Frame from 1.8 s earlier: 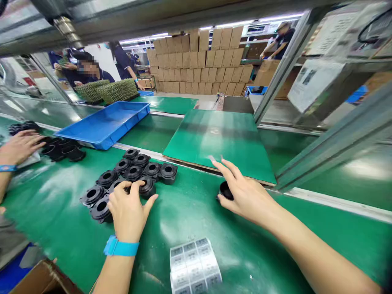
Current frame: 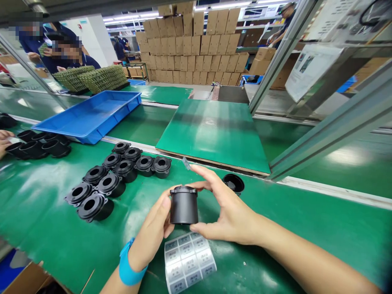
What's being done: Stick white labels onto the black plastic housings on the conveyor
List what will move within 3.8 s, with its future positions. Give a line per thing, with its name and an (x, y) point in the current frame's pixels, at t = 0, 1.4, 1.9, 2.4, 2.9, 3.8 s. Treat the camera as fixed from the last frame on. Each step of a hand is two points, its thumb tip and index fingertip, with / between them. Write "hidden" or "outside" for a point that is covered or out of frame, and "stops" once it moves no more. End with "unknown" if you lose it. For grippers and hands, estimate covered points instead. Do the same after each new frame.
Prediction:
black plastic housing: (184, 205) (178, 207) (177, 208) (177, 208) (177, 208) (174, 205)
small white label: (186, 163) (186, 172) (186, 174) (186, 175) (186, 175) (200, 167)
left hand: (172, 194)/(182, 189) (167, 203)/(169, 186) (168, 205)/(169, 186) (167, 205)/(168, 187) (168, 206)/(170, 186) (167, 206)/(162, 186)
right hand: (191, 228)/(188, 167) (188, 221)/(191, 176) (187, 219)/(192, 177) (187, 219)/(191, 178) (187, 219)/(190, 178) (196, 212)/(204, 172)

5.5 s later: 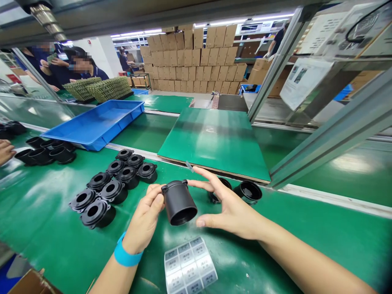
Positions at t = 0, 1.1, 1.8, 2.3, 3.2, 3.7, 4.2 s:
black plastic housing: hidden (178, 202) (180, 207) stops
small white label: (189, 166) (198, 199) (184, 218) (184, 218) (187, 218) (181, 223) (178, 222)
right hand: (192, 224)/(192, 168) (202, 195)/(202, 189) (188, 216)/(191, 193) (187, 220)/(192, 191) (187, 217)/(192, 192) (180, 239)/(189, 186) (183, 227)/(184, 189)

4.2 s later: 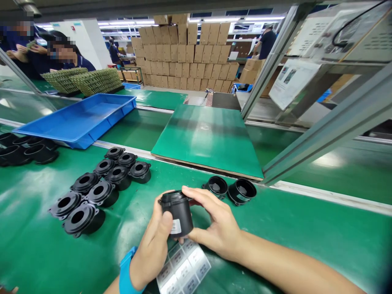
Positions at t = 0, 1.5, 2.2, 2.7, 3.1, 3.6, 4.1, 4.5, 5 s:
black plastic housing: (177, 213) (241, 208) stops
sheet of white labels: (183, 269) (184, 276) (182, 275) (178, 271) (178, 271) (175, 268) (176, 273) (173, 278) (183, 272)
small white label: (175, 227) (232, 209) stops
right hand: (179, 231)/(181, 191) (180, 262)/(176, 245) (174, 253)/(176, 249) (172, 255)/(175, 250) (172, 251)/(183, 256) (186, 240)/(187, 241) (181, 248)/(174, 246) (168, 253)/(150, 236) (171, 244)/(175, 206)

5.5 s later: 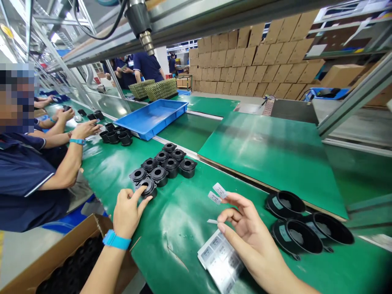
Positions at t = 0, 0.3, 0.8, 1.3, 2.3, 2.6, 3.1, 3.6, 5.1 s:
black plastic housing: (146, 189) (179, 199) (222, 212) (216, 209) (214, 207) (213, 209) (215, 210) (215, 210) (219, 212)
small white label: (213, 221) (222, 213) (239, 199) (257, 184) (235, 206) (227, 213) (223, 217) (225, 217) (227, 226)
small white label: (214, 198) (227, 187) (235, 175) (264, 173) (239, 171) (234, 175) (233, 177) (234, 177) (224, 179)
small white label: (219, 190) (237, 178) (243, 172) (281, 166) (249, 171) (242, 176) (238, 178) (239, 179) (229, 178)
left hand: (150, 196)/(143, 187) (170, 192)/(171, 187) (206, 189)/(217, 194) (206, 188)/(211, 190) (200, 188)/(207, 190) (201, 193)/(206, 190) (204, 197)/(209, 191) (204, 199)/(208, 191) (204, 206)/(204, 193)
right hand: (223, 217)/(224, 195) (236, 213)/(247, 185) (232, 230)/(253, 179) (262, 190)/(286, 176) (241, 203)/(252, 177) (233, 215)/(248, 182) (228, 222)/(244, 184) (230, 219)/(246, 184) (219, 223)/(233, 185)

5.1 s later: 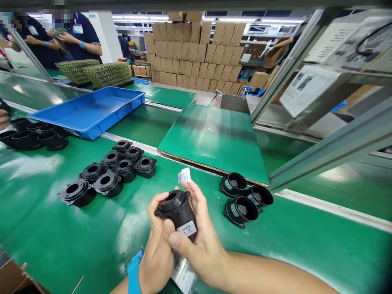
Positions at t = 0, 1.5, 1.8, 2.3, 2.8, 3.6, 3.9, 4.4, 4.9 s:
black plastic housing: (178, 216) (214, 196) stops
black plastic housing: (145, 167) (177, 201) (181, 205) (193, 202) (190, 197) (177, 196) (175, 196) (176, 203) (176, 203)
small white label: (181, 177) hidden (187, 166) (197, 159) (200, 168) (204, 182) (195, 195) (183, 214) (182, 215)
small white label: (186, 175) (194, 160) (195, 159) (203, 154) (195, 163) (217, 167) (207, 163) (192, 177) (191, 179)
left hand: (162, 213)/(163, 195) (157, 183)/(171, 184) (161, 184)/(177, 185) (183, 192)/(190, 193) (174, 192)/(174, 179) (167, 189)/(170, 178) (166, 189)/(169, 179) (169, 197)/(170, 183) (169, 198)/(170, 183)
right hand: (176, 232)/(190, 182) (192, 217)/(197, 164) (192, 226)/(199, 165) (196, 212)/(207, 159) (192, 214)/(198, 169) (214, 183)/(224, 170) (202, 194)/(212, 167) (189, 212)/(197, 180) (188, 214)/(196, 183)

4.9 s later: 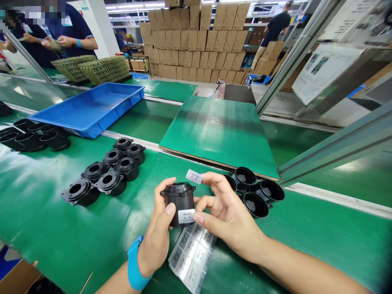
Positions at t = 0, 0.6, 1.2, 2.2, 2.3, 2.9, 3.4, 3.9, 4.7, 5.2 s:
black plastic housing: (179, 203) (179, 203) (180, 202) (180, 205) (183, 201) (204, 196) (200, 196) stops
black plastic housing: (111, 183) (111, 183) (111, 183) (111, 183) (111, 183) (110, 183) (159, 216) (170, 224) (173, 193) (175, 200)
small white label: (186, 216) (186, 217) (186, 216) (174, 214) (184, 209) hidden hidden hidden hidden hidden
small white label: (194, 176) (194, 178) (194, 178) (194, 174) (201, 167) (188, 171) (179, 173) (169, 180) (202, 181) (195, 191)
left hand: (172, 197)/(173, 181) (171, 198)/(173, 181) (176, 202)/(173, 181) (184, 202)/(180, 185) (174, 194)/(185, 189) (115, 186)/(107, 184) (147, 176)/(152, 205) (163, 182)/(165, 211) (161, 186)/(166, 175) (167, 194)/(169, 181)
right hand: (192, 215)/(200, 181) (192, 217)/(200, 182) (192, 215)/(200, 183) (186, 220)/(199, 181) (195, 207)/(207, 172) (211, 181)/(202, 163) (183, 242)/(182, 178) (177, 254)/(170, 188) (209, 181)/(209, 183) (201, 192)/(200, 190)

